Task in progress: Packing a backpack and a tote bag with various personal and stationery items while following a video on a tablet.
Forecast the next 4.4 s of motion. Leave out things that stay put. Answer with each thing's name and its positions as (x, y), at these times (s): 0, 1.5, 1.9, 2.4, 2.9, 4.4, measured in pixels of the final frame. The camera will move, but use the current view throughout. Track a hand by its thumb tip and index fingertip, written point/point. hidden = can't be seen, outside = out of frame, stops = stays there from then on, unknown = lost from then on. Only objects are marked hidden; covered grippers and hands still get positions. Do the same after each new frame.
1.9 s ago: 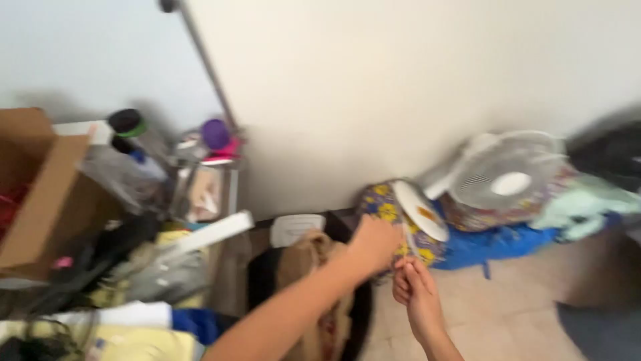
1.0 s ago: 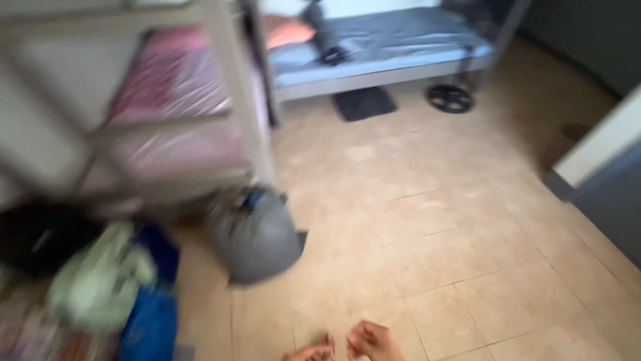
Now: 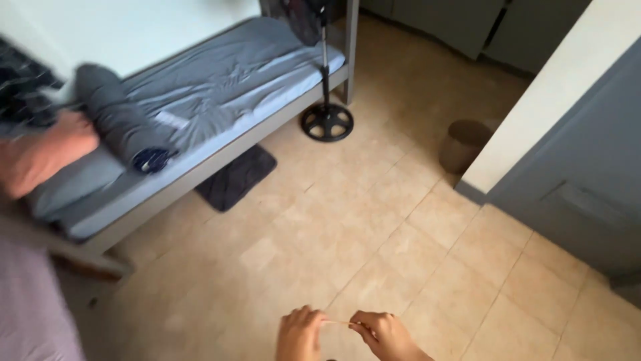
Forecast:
thin wooden stick: (339, 323) (483, 123) hidden hidden hidden hidden
left hand: (323, 325)/(323, 321) (472, 67)/(478, 66) (486, 73)/(493, 75) (483, 177)/(494, 183) (558, 282)/(568, 291) unknown
right hand: (356, 326)/(355, 325) (485, 127)/(478, 132) (494, 112)/(489, 114) (520, 172)/(518, 172) (569, 330)/(575, 330) unknown

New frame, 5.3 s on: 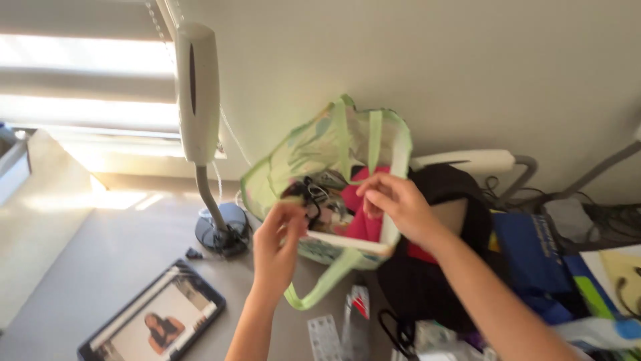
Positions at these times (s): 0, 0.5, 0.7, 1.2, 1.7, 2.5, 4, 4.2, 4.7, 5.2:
black strap: (309, 199) (287, 183) (281, 180) (286, 191) (301, 209) (435, 165) outside outside outside outside
short white cable: (319, 193) (319, 193) (319, 193) hidden hidden hidden (373, 355) outside outside (278, 348)
green floral tote bag: (329, 191) (350, 195) (349, 190) (342, 192) (335, 190) (334, 207) stops
left hand: (299, 221)/(301, 216) (272, 184)/(285, 164) (270, 185)/(279, 166) (276, 181)/(284, 167) (284, 177)/(287, 173) (377, 235)/(372, 215) (392, 307)/(404, 284) (354, 306)/(368, 292) (296, 338)/(301, 335) (247, 326)/(258, 332)
right hand: (368, 195)/(362, 197) (324, 178)/(317, 172) (328, 188)/(320, 173) (296, 198)/(291, 189) (301, 213)/(307, 210) (494, 141)/(481, 172) (376, 321)/(374, 310) (369, 325)/(368, 331) (326, 354)/(326, 341) (362, 327)/(358, 324)

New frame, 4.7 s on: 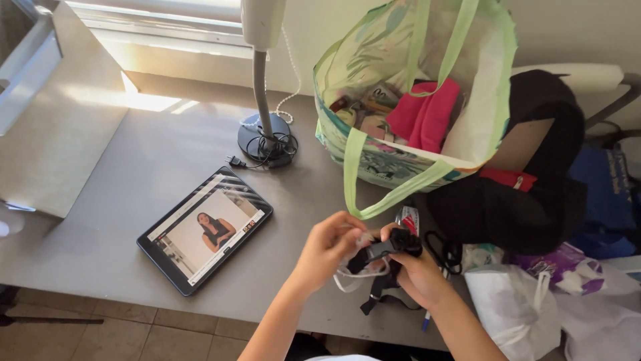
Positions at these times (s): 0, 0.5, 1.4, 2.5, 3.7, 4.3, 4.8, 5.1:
black strap: (386, 261) (385, 256) (347, 243) (349, 264) (359, 281) (348, 279) (370, 281) (329, 266)
short white cable: (359, 269) (327, 246) (334, 264) (327, 238) (324, 214) (331, 202) (337, 217) (337, 217)
left hand: (360, 234)/(364, 232) (305, 222)/(315, 228) (334, 240)/(332, 223) (339, 263)/(335, 255) (315, 187)/(328, 194) (340, 220)/(342, 217) (356, 264)/(366, 247) (331, 253)/(333, 232)
right hand: (388, 251)/(387, 240) (420, 232)/(415, 230) (359, 228)/(352, 223) (355, 263)/(348, 263) (387, 309)/(390, 298) (359, 314)/(366, 278) (375, 263)/(370, 256) (330, 250)/(330, 237)

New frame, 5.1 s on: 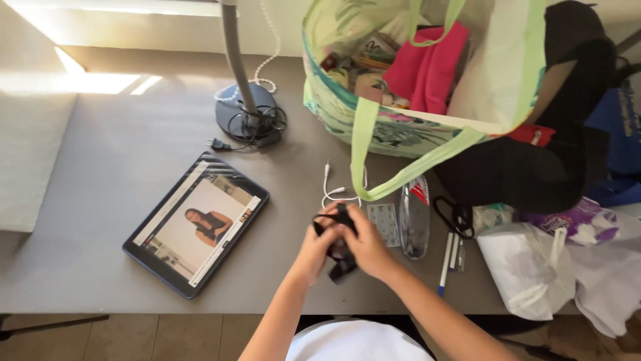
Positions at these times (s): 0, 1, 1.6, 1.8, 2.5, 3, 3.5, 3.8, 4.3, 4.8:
black strap: (339, 243) (298, 181) (298, 181) (298, 181) hidden hidden hidden hidden hidden hidden
short white cable: (339, 189) (342, 197) (405, 202) (434, 213) (606, 263) outside outside outside stops
left hand: (340, 229)/(339, 207) (335, 200)/(341, 190) (388, 175)/(407, 177) (425, 178)/(437, 192) (634, 246)/(629, 241) outside outside outside outside (476, 127)/(498, 106)
right hand: (339, 226)/(337, 212) (352, 202)/(349, 199) (418, 214)/(408, 221) (434, 238)/(424, 243) (604, 250)/(572, 239) outside outside outside outside (519, 37)/(518, 22)

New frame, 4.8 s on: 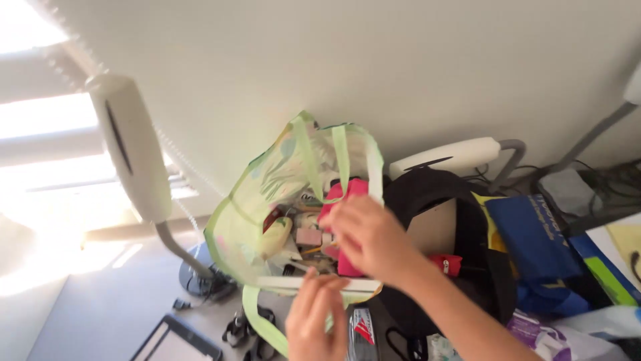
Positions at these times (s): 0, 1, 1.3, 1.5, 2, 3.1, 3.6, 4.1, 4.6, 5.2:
left hand: (336, 299)/(345, 282) outside outside outside outside outside outside outside outside outside
right hand: (340, 230)/(332, 224) outside outside outside outside outside outside outside outside outside

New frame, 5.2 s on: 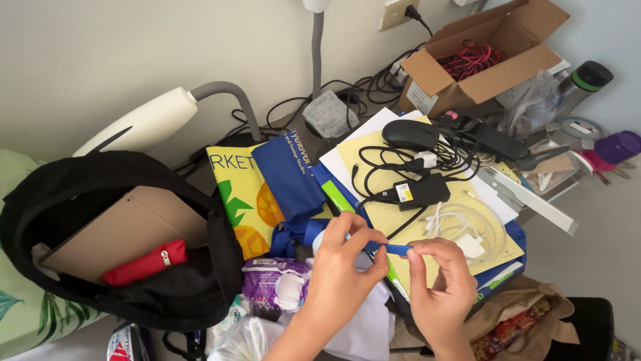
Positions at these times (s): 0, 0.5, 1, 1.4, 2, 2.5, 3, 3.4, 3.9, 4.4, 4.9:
small blue strip: (393, 249) (393, 247) (390, 247) (460, 196) (449, 211) hidden hidden hidden hidden hidden hidden
tiny pink clip: hidden hidden hidden (365, 240) (354, 259) (231, 323) outside outside outside hidden hidden
left hand: (383, 254)/(380, 240) (378, 251)/(379, 238) (376, 250)/(378, 236) (369, 247)/(377, 223) (355, 264)/(348, 250) (231, 321)/(231, 316) outside outside outside outside outside
right hand: (410, 252)/(419, 246) (410, 251)/(421, 248) (410, 249)/(419, 244) (474, 206)/(477, 199) (367, 255)/(365, 246) (238, 325)/(234, 320) outside outside outside outside outside

